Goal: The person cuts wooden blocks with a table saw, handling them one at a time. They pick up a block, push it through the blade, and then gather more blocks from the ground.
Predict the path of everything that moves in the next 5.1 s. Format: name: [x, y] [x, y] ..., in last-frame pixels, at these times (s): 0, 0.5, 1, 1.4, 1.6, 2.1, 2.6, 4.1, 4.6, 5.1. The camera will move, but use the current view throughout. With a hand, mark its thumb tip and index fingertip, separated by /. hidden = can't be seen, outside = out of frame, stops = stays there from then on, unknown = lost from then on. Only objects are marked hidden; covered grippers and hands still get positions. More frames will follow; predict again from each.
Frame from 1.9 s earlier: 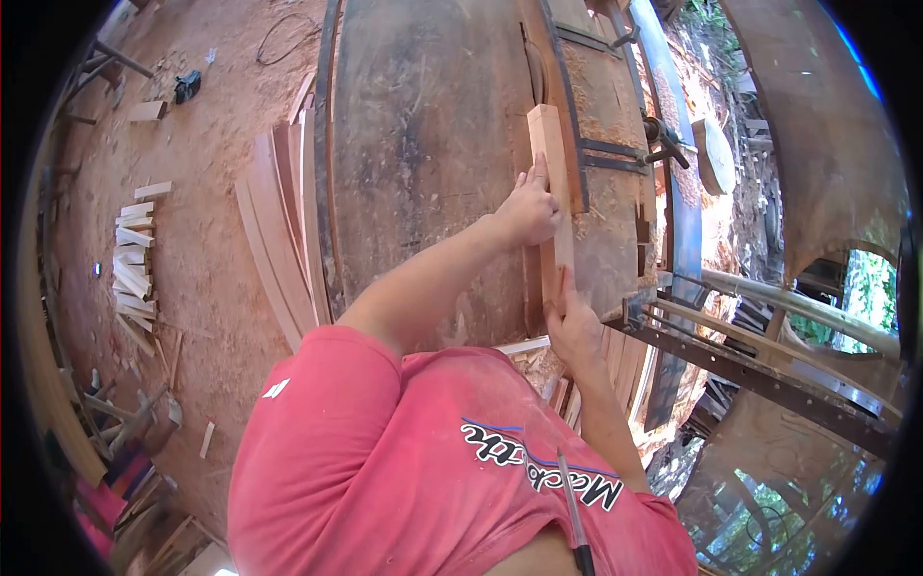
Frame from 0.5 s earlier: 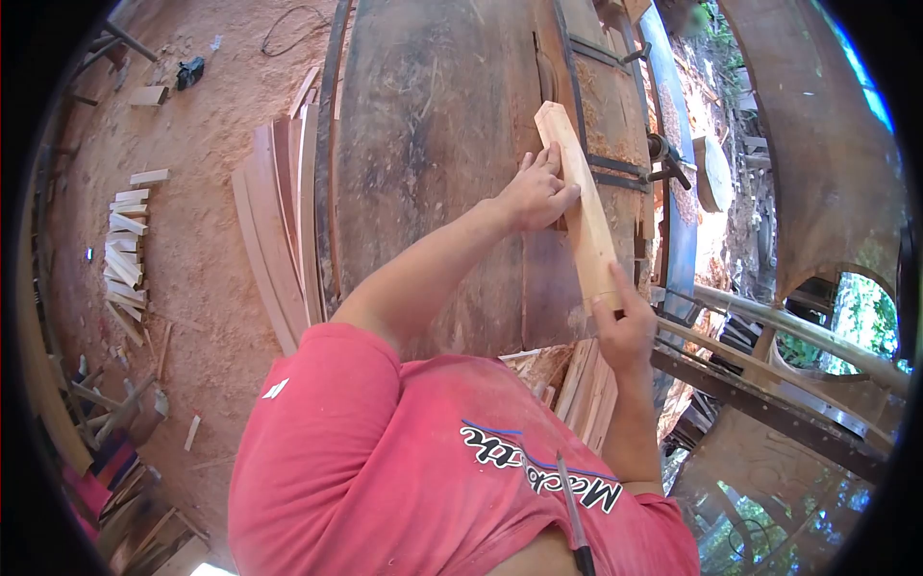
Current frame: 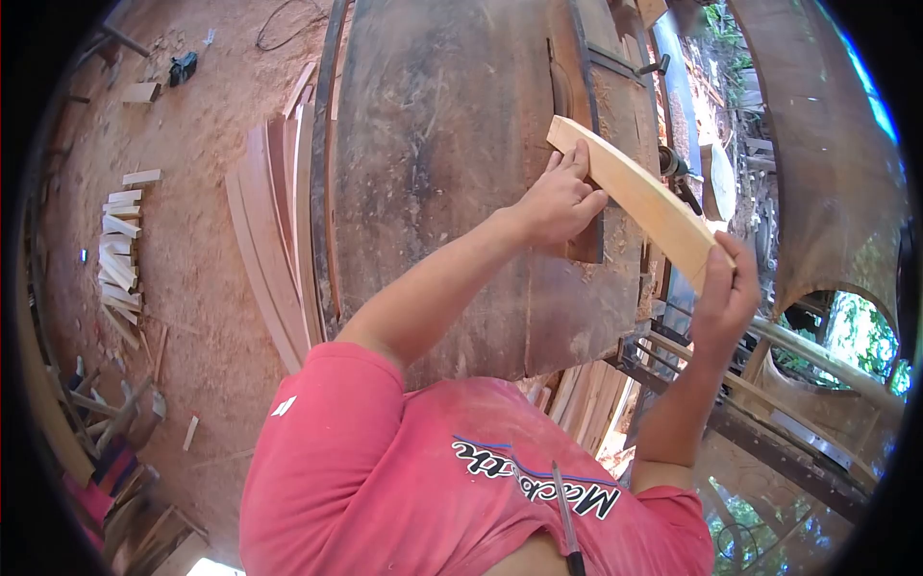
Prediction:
wooden block: [645, 194] [646, 143] [644, 107] [630, 214] [581, 263] [680, 349] [569, 297] [571, 248] [627, 232] [648, 157]
left hand: [601, 199]/[582, 205] [608, 174]/[590, 186] [613, 155]/[601, 170] [596, 218]/[587, 211] [549, 272]/[555, 247] [652, 385]/[648, 364] [567, 304]/[550, 292] [572, 246]/[560, 240] [595, 215]/[581, 215] [609, 181]/[599, 186]
right hand: [721, 250]/[717, 236] [751, 138]/[738, 145] [736, 58]/[730, 77] [685, 291]/[700, 265] [574, 366]/[615, 336] [600, 406]/[634, 378] [549, 385]/[584, 357] [554, 342]/[577, 304] [669, 309]/[681, 284] [752, 164]/[745, 156]

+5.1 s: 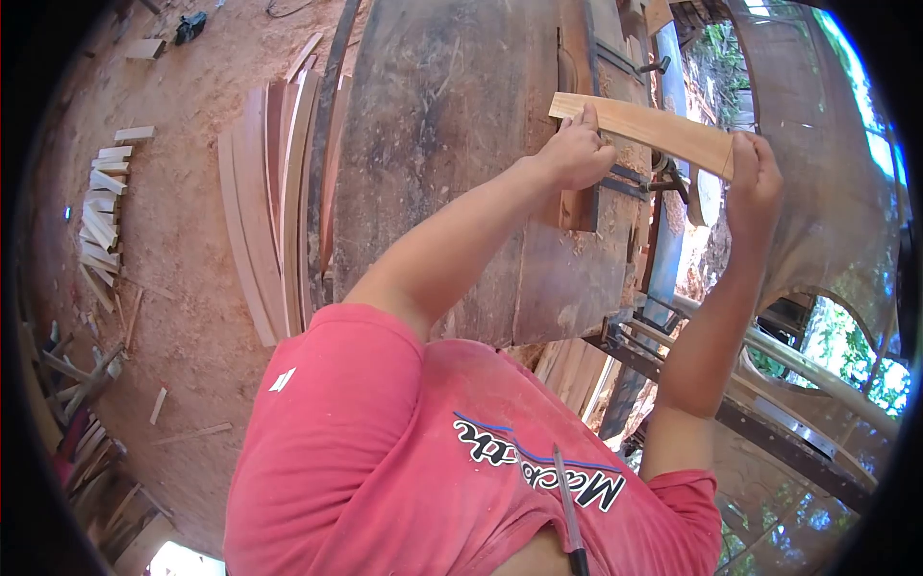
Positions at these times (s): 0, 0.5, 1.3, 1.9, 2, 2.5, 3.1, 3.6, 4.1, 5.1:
wooden block: [649, 127] [651, 89] [561, 268] [531, 291] [531, 291] [518, 301] [490, 397] [491, 418] [486, 469] [512, 390]
left hand: [610, 151]/[597, 158] [614, 131]/[605, 137] [542, 274]/[526, 266] [496, 314]/[479, 317] [515, 329]/[491, 325] [489, 355]/[497, 355] [454, 437]/[464, 431] [301, 438]/[301, 436] [320, 445]/[321, 442] [328, 504]/[321, 500]
right hand: [743, 137]/[736, 134] [734, 56]/[725, 61] [536, 356]/[565, 335] [520, 389]/[521, 382] [523, 402]/[521, 394] [537, 422]/[535, 413] [469, 448]/[462, 430] [489, 442]/[472, 438] [494, 482]/[470, 477] [499, 397]/[491, 396]

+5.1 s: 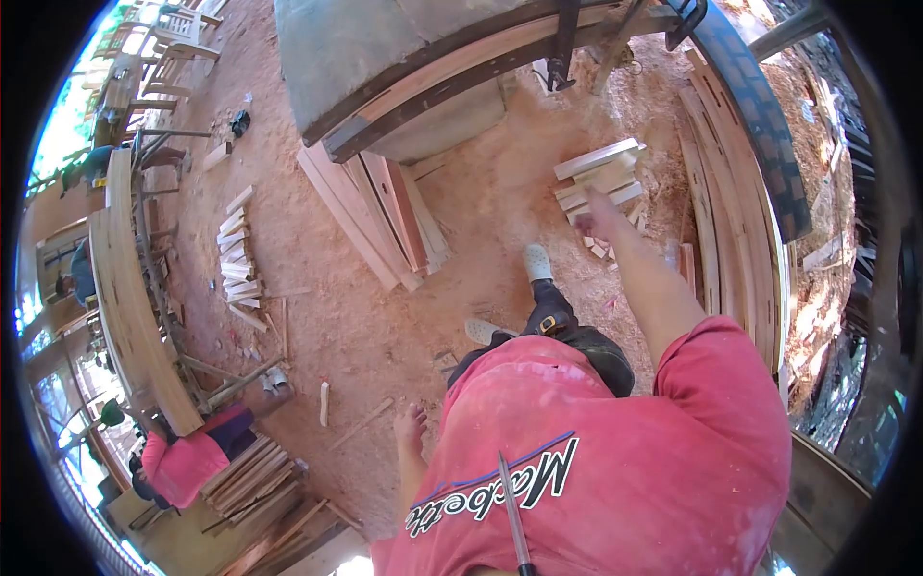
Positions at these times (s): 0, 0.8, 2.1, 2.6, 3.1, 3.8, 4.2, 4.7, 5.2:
left hand: [411, 402]/[413, 406] [412, 431]/[424, 428] [274, 380]/[284, 381] [257, 345]/[265, 347] [225, 313]/[232, 313] [262, 312]/[264, 320] [245, 303]/[250, 305] [248, 309]/[259, 307] [240, 314]/[254, 309]
right hand: [586, 190]/[582, 200] [454, 268]/[466, 274] [241, 311]/[248, 307] [233, 230]/[240, 230] [244, 248]/[249, 247] [247, 278]/[246, 261] [243, 286]/[244, 272] [246, 296]/[260, 284] [246, 282]/[261, 290]

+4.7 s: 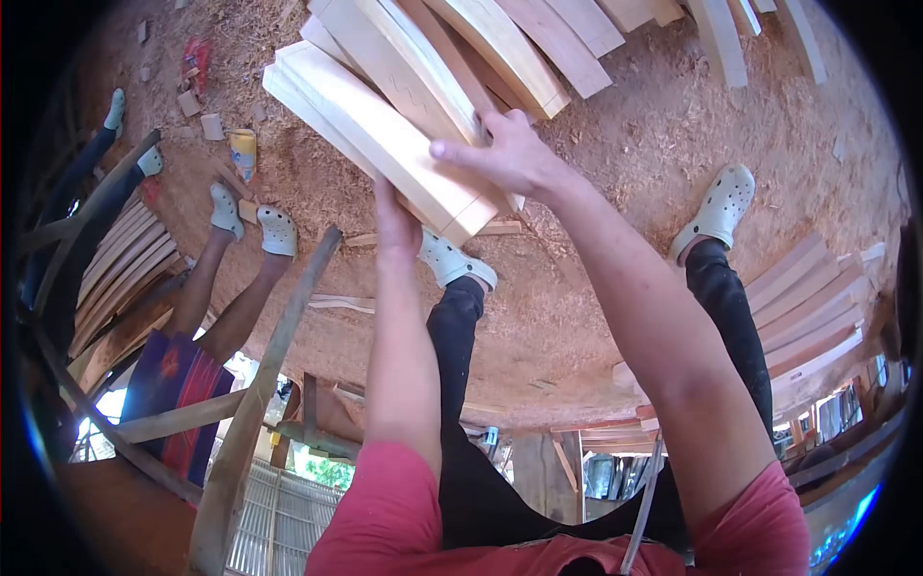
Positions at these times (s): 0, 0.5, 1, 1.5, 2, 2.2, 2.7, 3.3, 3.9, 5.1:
bundle of wooden blocks: [404, 122] [434, 161] [424, 148] [466, 188] hidden hidden hidden outside [638, 556] [740, 534]
left hand: [368, 165]/[397, 145] [358, 235]/[390, 173] [378, 181]/[418, 146] [463, 249]/[466, 223] unknown
right hand: [435, 154]/[489, 110] [504, 115]/[480, 144] [440, 183]/[466, 101] [518, 247]/[518, 186] unknown

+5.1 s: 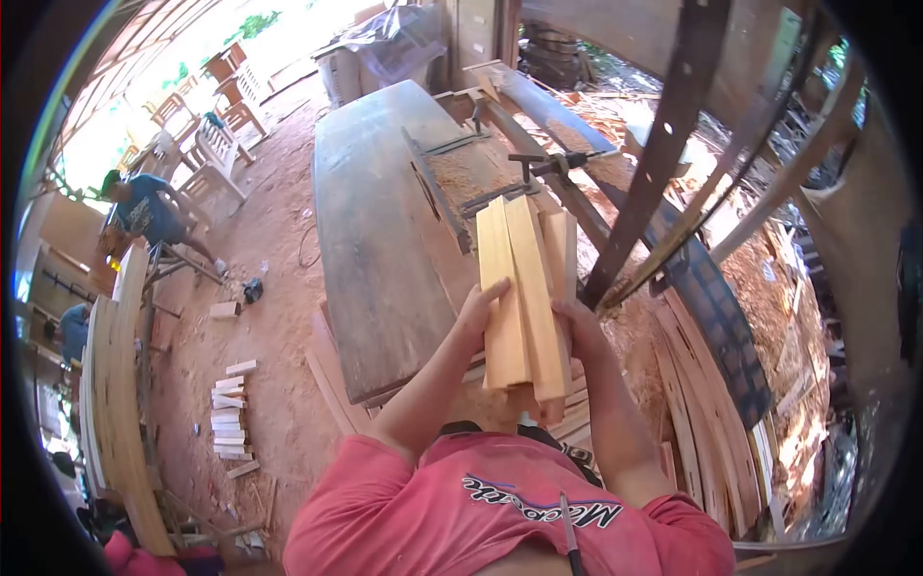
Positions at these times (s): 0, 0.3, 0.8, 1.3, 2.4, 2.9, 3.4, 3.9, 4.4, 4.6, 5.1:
bundle of wooden blocks: [525, 295] [514, 249] [504, 200] [493, 198] [490, 202] [503, 200] [500, 191] [492, 182] [494, 173] stops
wooden block: hidden hidden hidden hidden [407, 375] [348, 326] [358, 314] [359, 315] [352, 316] [360, 304] [450, 274]
left hand: [507, 280]/[510, 281] [486, 230]/[499, 233] [494, 197]/[479, 209] [494, 214]/[487, 218] [402, 452]/[407, 431] [376, 369]/[371, 376] [372, 329]/[366, 342] [356, 335]/[363, 331] [349, 329]/[366, 329] [365, 317]/[391, 324] [440, 266]/[448, 272]
right hand: [554, 301]/[538, 298] [524, 226]/[519, 239] [501, 174]/[501, 186] [489, 172]/[513, 176] [510, 235]/[522, 215] [510, 231]/[559, 244] [502, 223]/[557, 237] [503, 209]/[549, 210] [382, 338]/[382, 313] [374, 362]/[385, 323] [479, 338]/[487, 304]

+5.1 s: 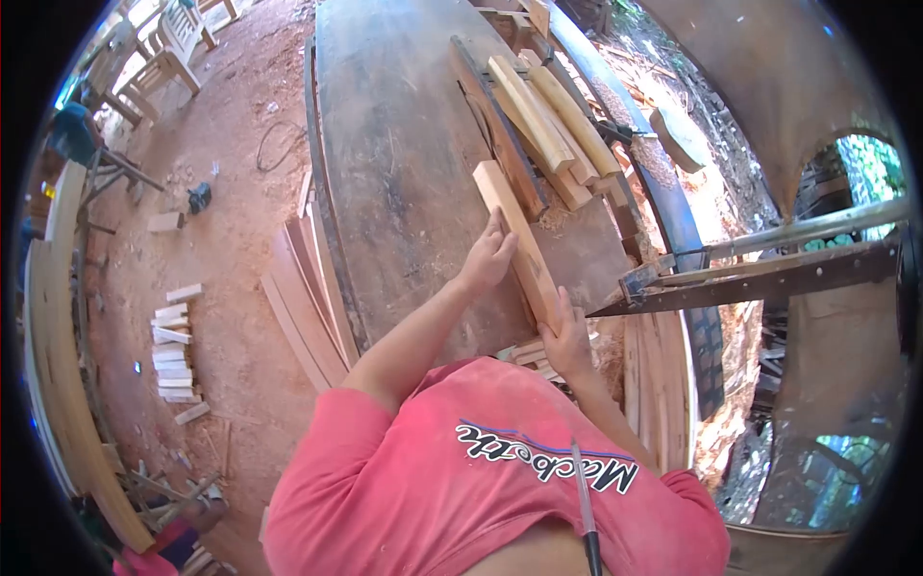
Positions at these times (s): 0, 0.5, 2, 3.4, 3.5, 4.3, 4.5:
wooden block: [521, 245] [527, 229] [518, 207] [524, 110] [521, 102] [516, 89] [544, 165]
left hand: [512, 233]/[508, 236] [533, 236]/[523, 244] [523, 211]/[517, 217] [510, 144]/[514, 160] [507, 141]/[516, 150] [513, 132]/[520, 140] [525, 198]/[522, 188]
right hand: [546, 325]/[563, 291] [550, 325]/[555, 275] [539, 290]/[545, 248] [567, 77]/[571, 65] [557, 59]/[563, 50] [538, 25]/[546, 13] [588, 186]/[610, 145]

